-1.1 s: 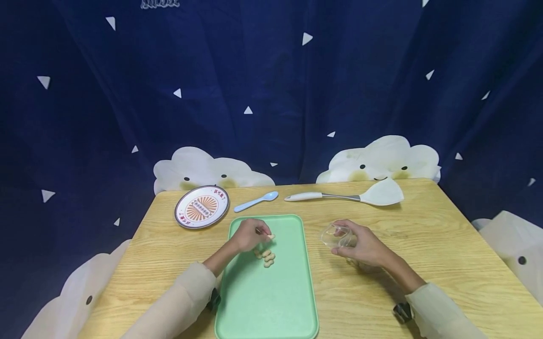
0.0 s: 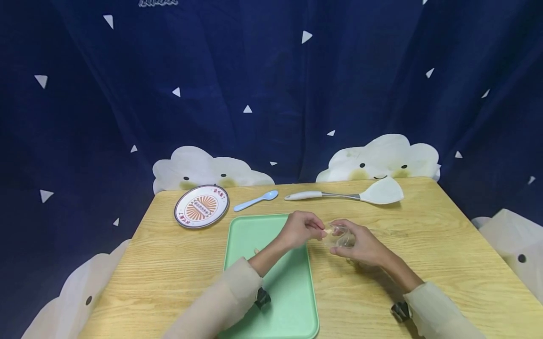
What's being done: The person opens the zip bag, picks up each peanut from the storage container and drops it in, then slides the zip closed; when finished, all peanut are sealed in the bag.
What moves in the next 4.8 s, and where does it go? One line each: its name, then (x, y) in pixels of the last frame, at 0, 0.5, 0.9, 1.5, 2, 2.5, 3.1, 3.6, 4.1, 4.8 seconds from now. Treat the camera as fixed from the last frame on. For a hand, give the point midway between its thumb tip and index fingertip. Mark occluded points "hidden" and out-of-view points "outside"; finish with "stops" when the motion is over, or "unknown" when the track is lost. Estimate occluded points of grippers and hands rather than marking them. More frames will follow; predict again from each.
peanut in shell: (256, 250) (256, 250) (256, 250) (256, 250) (257, 253) (257, 251) (283, 223) (318, 225) hidden hidden
left hand: (327, 232) (320, 229) (296, 230) (259, 243) (259, 254) (259, 251) (286, 226) (320, 225) (323, 231) (279, 234)

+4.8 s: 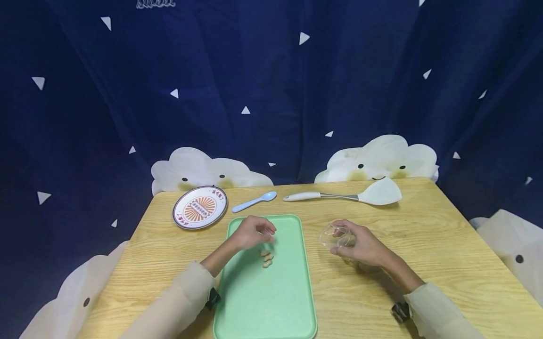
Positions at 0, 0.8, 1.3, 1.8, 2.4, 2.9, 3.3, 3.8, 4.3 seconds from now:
peanut in shell: (265, 252) (265, 253) (266, 245) (284, 233) (318, 233) hidden hidden hidden hidden
left hand: (277, 235) (266, 253) (269, 245) (287, 233) (320, 232) (321, 232) (298, 232) (276, 244) (273, 256)

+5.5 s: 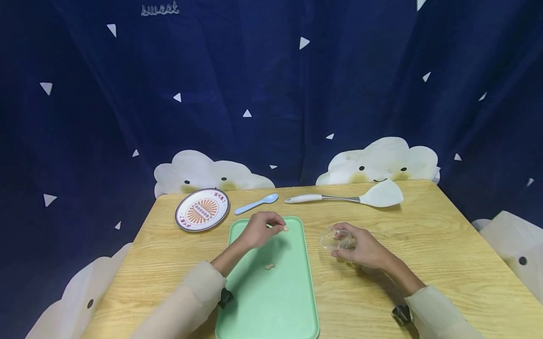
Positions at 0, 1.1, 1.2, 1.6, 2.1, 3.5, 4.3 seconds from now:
peanut in shell: (284, 228) (333, 235) hidden hidden hidden hidden hidden
peanut in shell: (270, 266) (270, 266) (270, 266) (270, 266) (270, 266) (275, 254) (315, 233)
left hand: (288, 227) (335, 234) (331, 233) (306, 234) (277, 246) (278, 254) (318, 231)

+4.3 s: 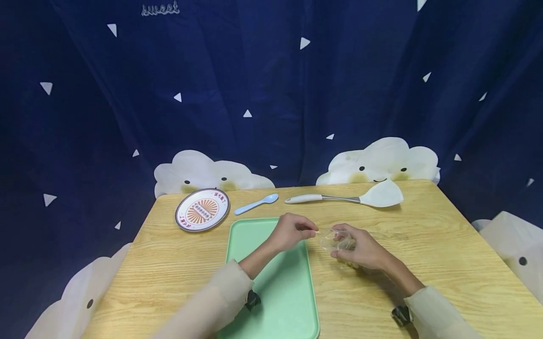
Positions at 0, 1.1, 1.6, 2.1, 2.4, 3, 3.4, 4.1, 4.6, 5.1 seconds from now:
clear zip bag: (341, 245) (342, 245) (344, 246) (348, 254) (345, 256) (341, 254) (339, 254) (337, 251) stops
left hand: (319, 232) (327, 233) (334, 246) (333, 247) (331, 242) (329, 237) (328, 235) stops
right hand: (333, 241) (334, 239) (335, 237) (343, 227) (351, 223) (356, 229) (356, 232) (353, 230) (354, 230) (348, 231)

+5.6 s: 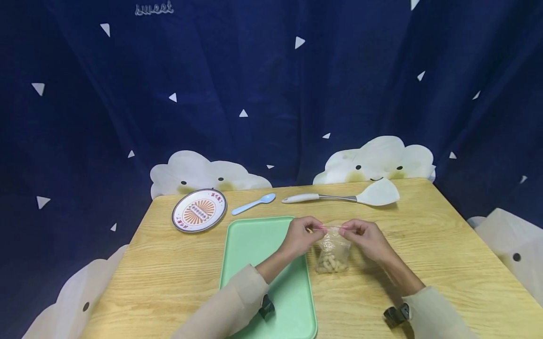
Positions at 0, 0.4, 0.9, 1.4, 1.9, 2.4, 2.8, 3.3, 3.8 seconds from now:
clear zip bag: (332, 250) (332, 250) (332, 250) (333, 250) (332, 251) (332, 251) (332, 252) (340, 248) (342, 262)
left hand: (328, 230) (331, 230) (334, 232) (335, 233) (330, 233) (320, 233) (319, 233) (326, 239) (321, 241)
right hand: (342, 230) (338, 231) (337, 231) (337, 233) (344, 233) (350, 233) (354, 233) (371, 238) (362, 238)

